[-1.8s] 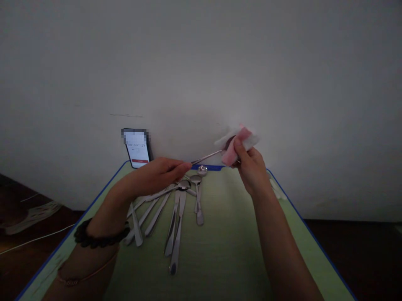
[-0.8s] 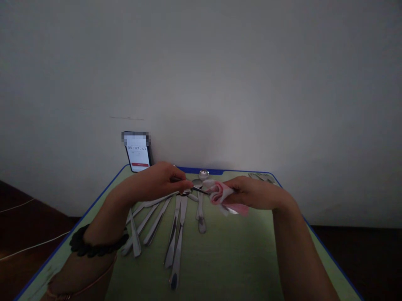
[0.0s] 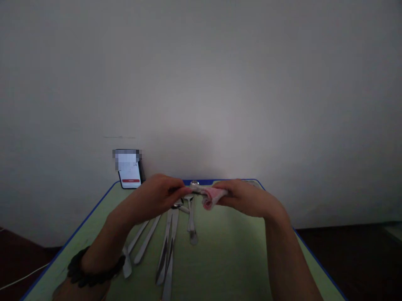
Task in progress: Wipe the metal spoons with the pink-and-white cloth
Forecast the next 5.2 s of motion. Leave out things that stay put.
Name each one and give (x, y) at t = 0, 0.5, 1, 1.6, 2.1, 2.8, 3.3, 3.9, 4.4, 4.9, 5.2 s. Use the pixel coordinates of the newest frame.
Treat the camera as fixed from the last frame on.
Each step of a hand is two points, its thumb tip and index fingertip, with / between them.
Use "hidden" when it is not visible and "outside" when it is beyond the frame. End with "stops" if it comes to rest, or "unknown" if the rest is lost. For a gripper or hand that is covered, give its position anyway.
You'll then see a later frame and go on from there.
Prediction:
pink-and-white cloth: (212, 196) (209, 198) (203, 192) (203, 193) (207, 189) (211, 189) (205, 191) (204, 191) (209, 191) stops
left hand: (189, 190)/(180, 199) (195, 191)/(187, 199) (194, 189)/(187, 197) (194, 189)/(186, 197) (192, 187)/(185, 193) (188, 185)/(181, 192) (191, 187)/(183, 195) (192, 188)/(184, 196) (190, 187)/(182, 195) stops
right hand: (213, 201)/(208, 200) (212, 205)/(211, 206) (204, 199)/(202, 199) (205, 199)/(201, 197) (209, 192)/(207, 191) (215, 191)/(211, 191) (208, 195)/(205, 195) (205, 196)/(202, 196) (212, 195)/(209, 194) stops

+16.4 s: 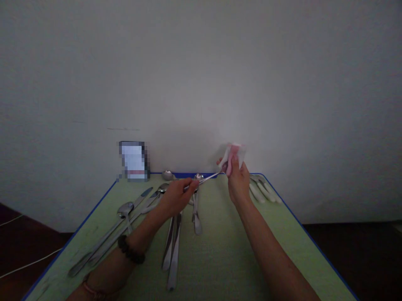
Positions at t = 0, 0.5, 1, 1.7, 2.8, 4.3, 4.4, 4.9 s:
long metal spoon: (207, 178) (204, 191) (202, 196) (204, 199) (206, 198) (204, 197) stops
pink-and-white cloth: (232, 156) (221, 177) (219, 179) (216, 182) (222, 180) (214, 182) (213, 183) (212, 185)
left hand: (196, 179)/(191, 192) (197, 197)/(197, 201) (198, 201)/(197, 206) (201, 206)/(198, 213) (201, 207)/(200, 213) stops
right hand: (236, 156)/(224, 156) (224, 177)/(214, 185) (220, 179)/(214, 187) (217, 182)/(213, 188) (223, 178)/(220, 187) (214, 181)/(211, 192) stops

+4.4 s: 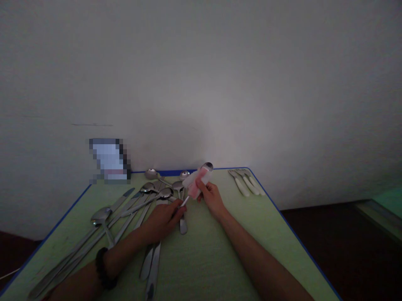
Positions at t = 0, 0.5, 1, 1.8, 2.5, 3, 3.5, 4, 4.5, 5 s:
pink-and-white cloth: (197, 181) (196, 183) (196, 182) (194, 182) (197, 181) (205, 177) (201, 179) stops
left hand: (184, 207)/(182, 212) (184, 209)/(184, 211) (184, 209)/(185, 210) (183, 209)/(184, 205) stops
right hand: (197, 179)/(195, 190) (196, 179)/(193, 190) (197, 179)/(194, 191) (195, 179)/(194, 191) (198, 178)/(194, 189) (205, 174)/(202, 183) (200, 178)/(197, 184) stops

